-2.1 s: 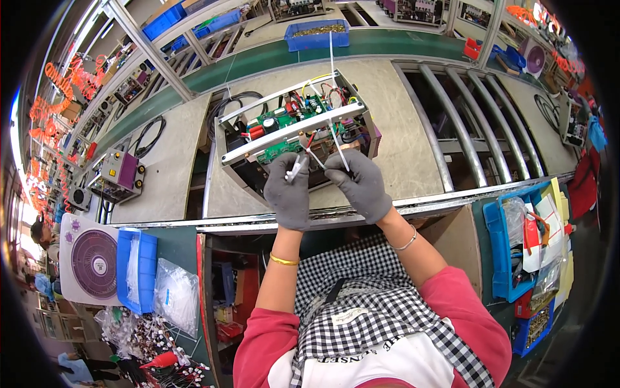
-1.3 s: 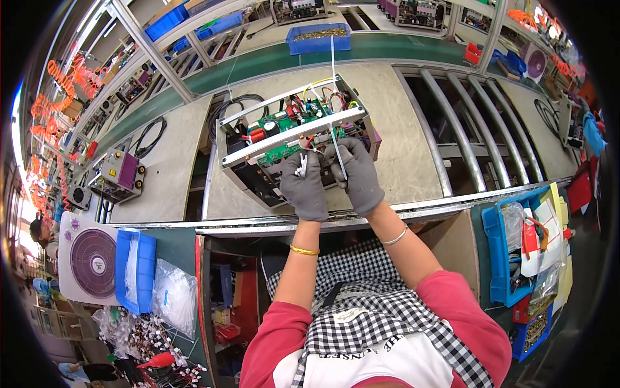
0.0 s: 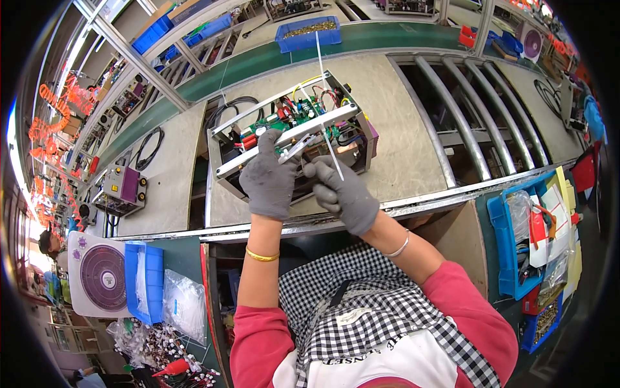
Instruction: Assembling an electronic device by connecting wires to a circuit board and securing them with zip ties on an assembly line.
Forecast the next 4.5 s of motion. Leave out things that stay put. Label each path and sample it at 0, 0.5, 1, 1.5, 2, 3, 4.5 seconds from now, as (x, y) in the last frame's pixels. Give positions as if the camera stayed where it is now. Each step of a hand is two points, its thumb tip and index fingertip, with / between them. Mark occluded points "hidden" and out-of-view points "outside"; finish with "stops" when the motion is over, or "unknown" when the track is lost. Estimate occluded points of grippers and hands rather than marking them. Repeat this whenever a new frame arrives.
small bunch of white zip ties: (296, 149) (308, 173) (326, 203) (301, 182) (302, 184) (298, 182) (307, 182)
single white zip tie: (306, 160) (312, 181) (315, 174) stops
left hand: (300, 151)/(279, 131) (312, 174)/(282, 137) (324, 203)/(309, 180) (318, 174)/(329, 191) (317, 176)/(330, 194) (312, 176)/(323, 185) (322, 175)/(327, 177)
right hand: (324, 161)/(315, 167) (327, 185)/(325, 173) (341, 198)/(336, 192) (363, 153)/(362, 148) (349, 159)/(349, 151) (347, 160)/(346, 152) (330, 160)/(332, 151)

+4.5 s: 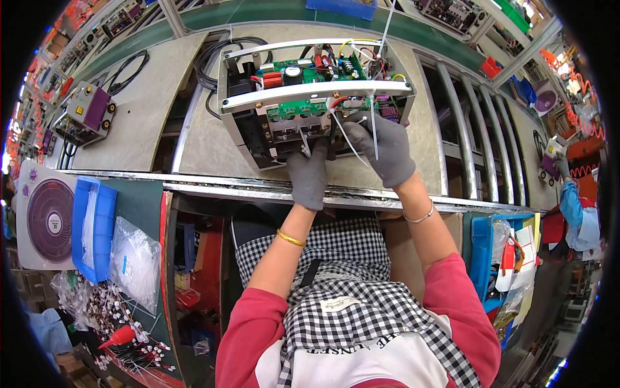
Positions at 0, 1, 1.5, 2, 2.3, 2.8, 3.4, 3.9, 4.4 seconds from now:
small bunch of white zip ties: (305, 145) (308, 147) (311, 143) (303, 147) (299, 145) (302, 148) (305, 147) (316, 149) (341, 146)
left hand: (325, 143)/(328, 147) (324, 148)/(324, 150) (322, 144)/(324, 153) (322, 149)/(327, 155) (316, 143)/(323, 149) (319, 142)/(325, 150) (321, 139)/(327, 152) (335, 149)/(336, 163) (334, 149)/(329, 133)
right hand: (351, 130)/(353, 121) (340, 141)/(343, 132) (340, 148)/(342, 135) (342, 149)/(343, 136) (341, 148)/(342, 138) (338, 149)/(340, 140) (340, 148)/(343, 141) (344, 162)/(347, 155) (354, 145)/(356, 143)

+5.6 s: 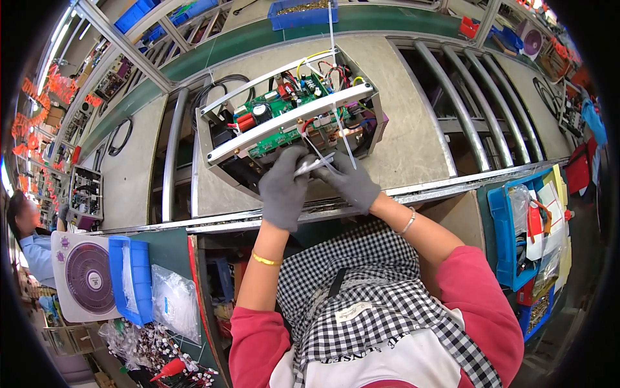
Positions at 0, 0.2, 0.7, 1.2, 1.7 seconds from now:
open electronic device chassis with green circuit board: (294, 123) (294, 123) (286, 124) (317, 113) (294, 123)
small bunch of white zip ties: (313, 166) (207, 191) (217, 188) (236, 154) hidden
left hand: (308, 163)/(301, 152) (221, 170)/(210, 159) (237, 173)/(204, 159) (253, 144)/(229, 128) (242, 78)/(241, 68)
right hand: (320, 168)/(325, 162) (309, 159)/(322, 157) (316, 172)/(312, 171) (394, 68)/(378, 81) (371, 156)/(364, 140)

